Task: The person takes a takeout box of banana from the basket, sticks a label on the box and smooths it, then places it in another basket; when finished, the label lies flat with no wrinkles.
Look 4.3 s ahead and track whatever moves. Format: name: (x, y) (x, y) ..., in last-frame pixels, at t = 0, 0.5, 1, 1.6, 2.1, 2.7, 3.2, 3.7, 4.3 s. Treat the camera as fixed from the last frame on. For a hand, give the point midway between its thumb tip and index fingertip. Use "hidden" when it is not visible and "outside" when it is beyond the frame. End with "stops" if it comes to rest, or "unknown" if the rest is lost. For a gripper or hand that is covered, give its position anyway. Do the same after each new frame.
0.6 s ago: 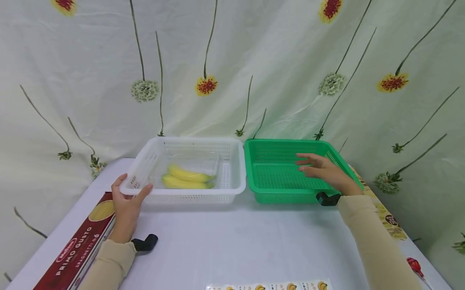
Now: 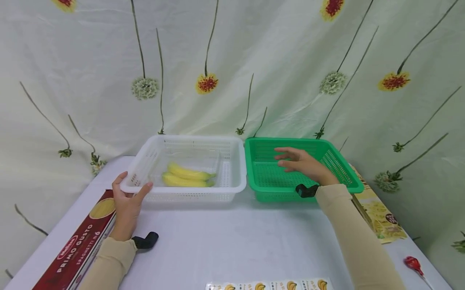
clear plastic box of bananas: (187, 170) (187, 170) (187, 170) (187, 170) (187, 170) (187, 170) (187, 169) (188, 166) (191, 159)
right hand: (267, 157) (251, 153) (235, 150) (215, 154) (206, 155) (201, 162) (201, 161) (202, 156) (207, 146)

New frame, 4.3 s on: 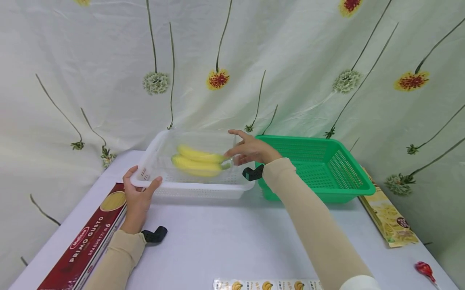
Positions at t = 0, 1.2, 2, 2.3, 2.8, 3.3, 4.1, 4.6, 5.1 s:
clear plastic box of bananas: (200, 155) (235, 168) (263, 206) (269, 218) (270, 234) (266, 230) (264, 227) stops
left hand: (140, 170) (140, 170) (140, 170) (140, 170) (140, 169) (140, 169) (141, 170) (137, 164) (187, 187)
right hand: (217, 143) (262, 158) (292, 189) (299, 202) (295, 215) (289, 213) (288, 210) (289, 211) (278, 223)

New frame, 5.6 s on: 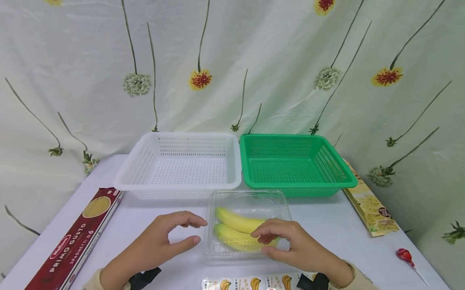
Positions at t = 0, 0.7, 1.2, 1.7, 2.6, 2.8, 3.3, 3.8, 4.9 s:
banana label sticker: (217, 284) (217, 284) (212, 283) (211, 284) (218, 286) (215, 284) (211, 283) (204, 279) (232, 259)
strip of banana labels: (263, 283) (254, 283) (314, 277) (311, 278) (300, 279) (300, 279) (299, 278) (300, 278) (260, 275)
left hand: (196, 231) (192, 286) (192, 283) unknown
right hand: (248, 242) outside outside outside outside (213, 289) (211, 282) (213, 279) (219, 257)

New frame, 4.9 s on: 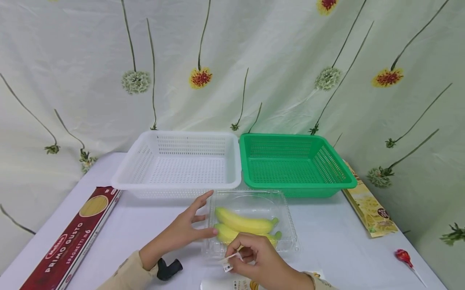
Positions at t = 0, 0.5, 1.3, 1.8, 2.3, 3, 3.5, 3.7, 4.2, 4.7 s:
banana label sticker: (232, 260) (236, 236) (251, 210) (251, 214) stops
right hand: (218, 258) (229, 234) (245, 207) (244, 210) (245, 211) (242, 215) (238, 214) (239, 214) (263, 199) (317, 166)

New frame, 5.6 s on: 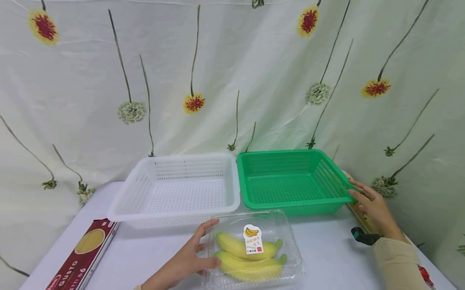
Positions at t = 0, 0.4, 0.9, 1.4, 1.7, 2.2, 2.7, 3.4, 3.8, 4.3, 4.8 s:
clear plastic box of bananas: (252, 249) (252, 249) (255, 255) (263, 254) (265, 249) (268, 217) (272, 189) (285, 171) (291, 169) (292, 169) (294, 175)
banana label sticker: (253, 239) (253, 239) (257, 245) (263, 247) (267, 240) (270, 204) (274, 179) (285, 159) (291, 157) (296, 159) (298, 168)
left hand: (210, 238) (210, 240) (211, 244) (214, 243) (217, 234) (220, 199) (225, 176) (240, 157) (250, 155) (258, 156) (264, 161)

